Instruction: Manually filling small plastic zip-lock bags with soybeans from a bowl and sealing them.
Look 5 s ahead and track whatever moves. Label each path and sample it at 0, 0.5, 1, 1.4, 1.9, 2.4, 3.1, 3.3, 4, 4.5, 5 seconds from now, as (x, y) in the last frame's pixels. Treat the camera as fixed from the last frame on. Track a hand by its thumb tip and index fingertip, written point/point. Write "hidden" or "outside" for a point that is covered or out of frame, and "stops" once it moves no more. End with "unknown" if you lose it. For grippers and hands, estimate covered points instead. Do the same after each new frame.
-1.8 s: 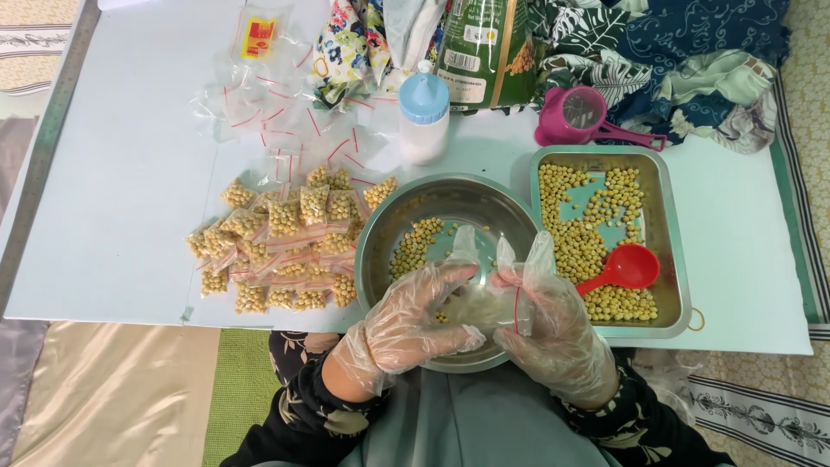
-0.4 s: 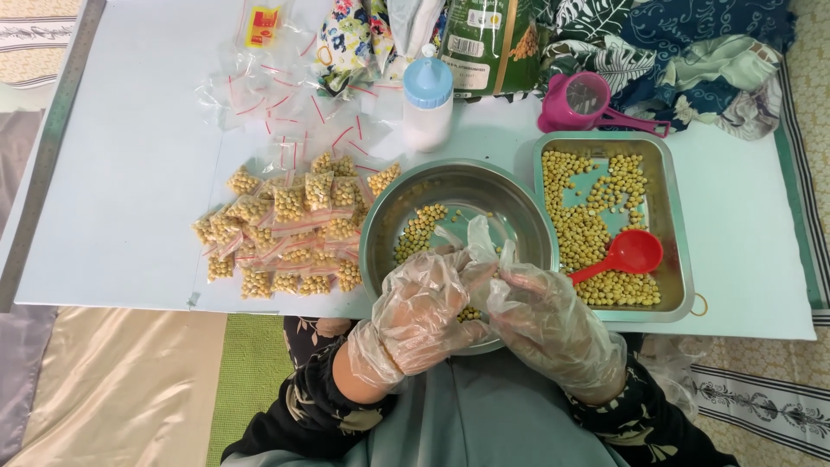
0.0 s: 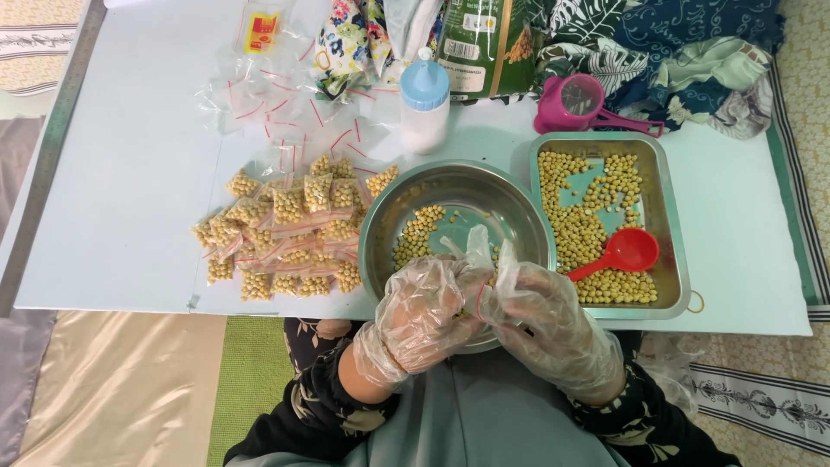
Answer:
small clear zip-lock bag: (475, 297) (483, 299) (490, 303) (491, 303) (485, 301) (404, 281) (404, 274) (413, 278) (453, 289) (453, 286) (463, 286)
left hand: (489, 307)/(483, 259) (488, 320)/(495, 268) (508, 322)/(499, 277) (498, 328)/(500, 276) (508, 314)/(485, 271) (424, 291)/(409, 249) (428, 290)/(409, 244) (434, 289)/(418, 246) (470, 292)/(460, 256) (468, 289)/(462, 254) (472, 292)/(463, 263)
right hand: (495, 317)/(503, 302) (496, 301)/(505, 283) (497, 303)/(506, 288) (502, 306)/(512, 291) (497, 322)/(508, 291) (507, 295)/(507, 270) (431, 325)/(432, 297) (471, 330)/(475, 311) (452, 324)/(469, 290) (527, 288)/(507, 268) (494, 297)/(470, 276)

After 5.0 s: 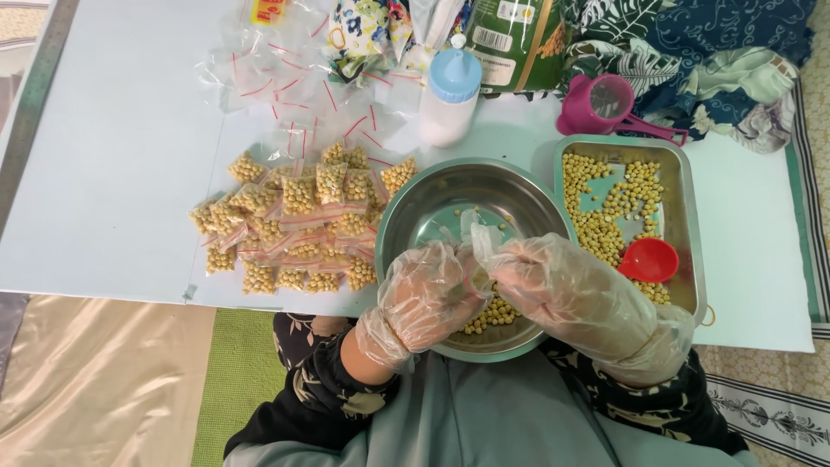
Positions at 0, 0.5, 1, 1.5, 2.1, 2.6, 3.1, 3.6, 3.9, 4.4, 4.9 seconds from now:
left hand: (487, 286)/(481, 255) (487, 286)/(487, 253) (484, 292)/(493, 254) (490, 298)/(488, 264) (485, 294)/(497, 258) (487, 294)/(492, 260) (490, 295)/(487, 256) (489, 294)/(491, 256) (485, 291)/(491, 256) (486, 290)/(490, 253) (487, 298)/(481, 264)
right hand: (513, 292)/(492, 270) (471, 322)/(489, 287) (505, 303)/(508, 276) (502, 297)/(498, 297) (495, 318)/(498, 283) (506, 297)/(482, 279) (497, 293)/(501, 291) (521, 304)/(518, 290) (483, 341)/(487, 293) (498, 327)/(495, 288) (489, 302)/(490, 283)

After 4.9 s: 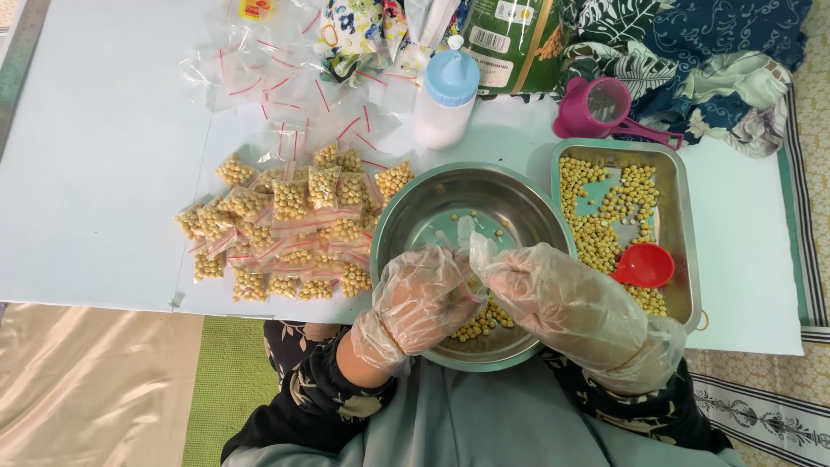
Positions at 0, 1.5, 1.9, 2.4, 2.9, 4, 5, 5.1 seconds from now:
left hand: (480, 293)/(475, 258) (474, 285)/(476, 251) (480, 293)/(479, 260) (478, 293)/(481, 260) (482, 301)/(493, 267) (482, 287)/(487, 263) stops
right hand: (483, 297)/(484, 278) (525, 283)/(503, 279) (486, 300)/(492, 297) (472, 332)/(463, 292) (490, 314)/(479, 290) (499, 325)/(510, 295) (526, 308)/(505, 290) (514, 311)/(488, 290)

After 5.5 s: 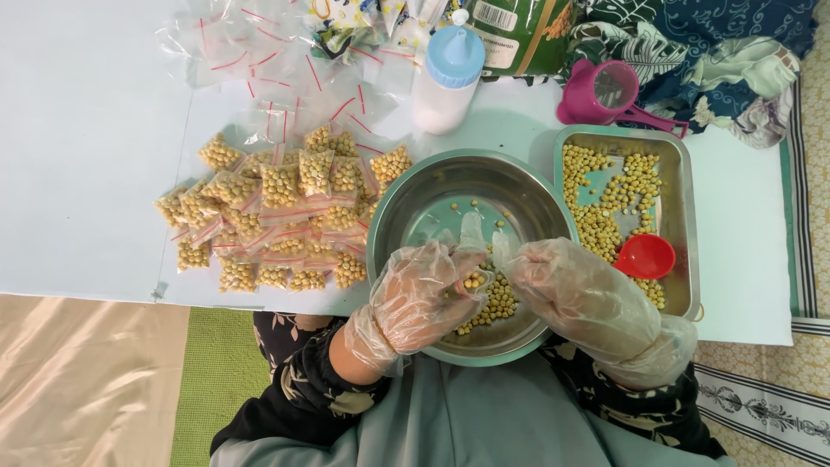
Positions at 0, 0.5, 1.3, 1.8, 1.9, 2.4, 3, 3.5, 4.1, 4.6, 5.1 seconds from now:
small clear zip-lock bag: (475, 279) (475, 281) (474, 287) (481, 289) (495, 275) (498, 276) (484, 289) (479, 283) (484, 285) stops
left hand: (482, 287)/(489, 256) (482, 289)/(497, 255) (490, 283)/(493, 255) (483, 305)/(494, 263) (483, 300)/(489, 240) (490, 301)/(497, 245) (490, 314)/(502, 274) (487, 288)/(493, 263) (471, 269)/(483, 264) (477, 263)/(476, 267) (471, 274)/(477, 275)
right hand: (524, 291)/(509, 274) (473, 311)/(485, 273) (485, 288)/(491, 282) (499, 292)/(522, 306) (506, 282)/(525, 295) (507, 274)/(519, 277) (510, 283)/(504, 277) (506, 279)/(508, 275) (496, 276)/(498, 271) (497, 275)/(494, 277) (511, 286)/(506, 281)

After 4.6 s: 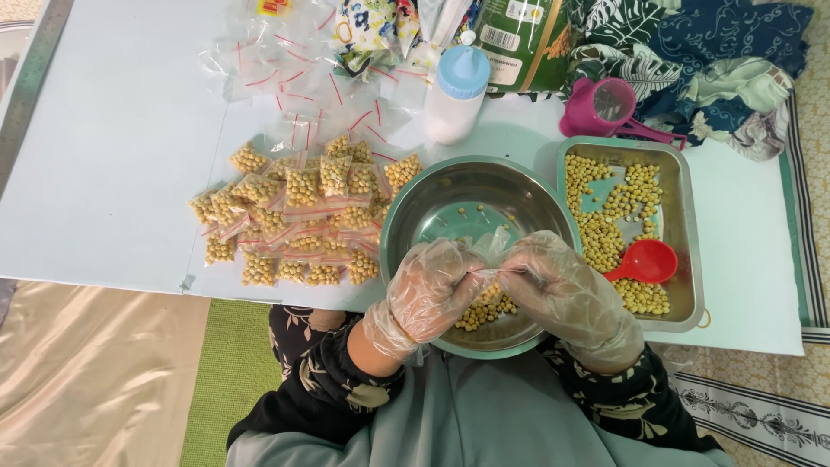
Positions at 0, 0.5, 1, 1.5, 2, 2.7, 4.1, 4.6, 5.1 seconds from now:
small clear zip-lock bag: (489, 285) (494, 286) (497, 289) (493, 291) (494, 294) (491, 303) (489, 280) (490, 297) (486, 299)
left hand: (483, 262)/(482, 266) (477, 274)/(483, 275) (477, 275)/(484, 276) (480, 273)/(486, 276) (488, 281)/(487, 286) (486, 290)/(486, 289) (471, 292)/(476, 278) (471, 299)/(470, 296) (466, 298)/(462, 298)
right hand: (501, 274)/(499, 276) (515, 287)/(511, 282) (516, 286)/(514, 281) (507, 289)/(510, 281) (506, 291)/(509, 294) (498, 289)/(499, 293) (512, 283)/(515, 254) (506, 302)/(502, 292) (504, 303)/(501, 300)

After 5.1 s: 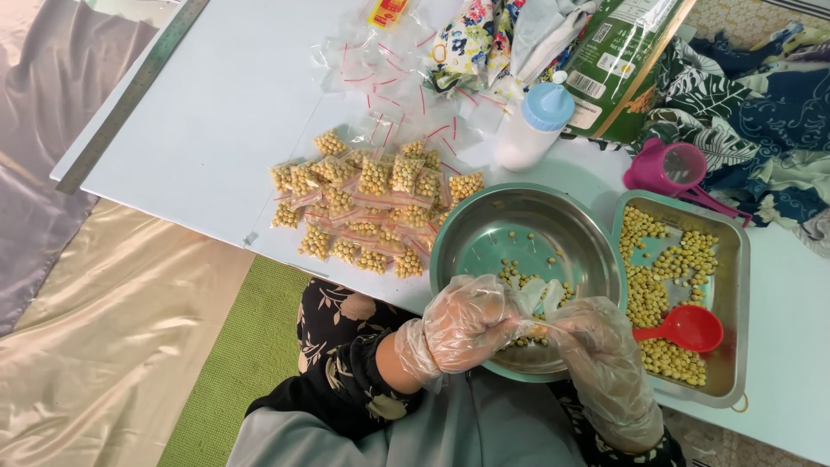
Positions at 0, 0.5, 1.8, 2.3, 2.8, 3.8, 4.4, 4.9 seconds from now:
small clear zip-lock bag: (536, 330) (536, 326) (533, 334) (536, 340) (529, 341) (500, 222) (456, 198) (475, 200)
left hand: (518, 323)/(516, 321) (514, 317)/(514, 312) (521, 333)/(524, 324) (517, 333)/(511, 327) (506, 335)/(499, 331) (457, 262)/(453, 230) (452, 243)/(444, 203) (491, 277)/(491, 248)
right hand: (550, 339)/(549, 335) (553, 335)/(558, 326) (541, 344)/(543, 330) (550, 349)/(546, 341) (549, 351)/(543, 340) (528, 236)/(512, 213) (486, 209)/(455, 188) (567, 256)/(536, 231)

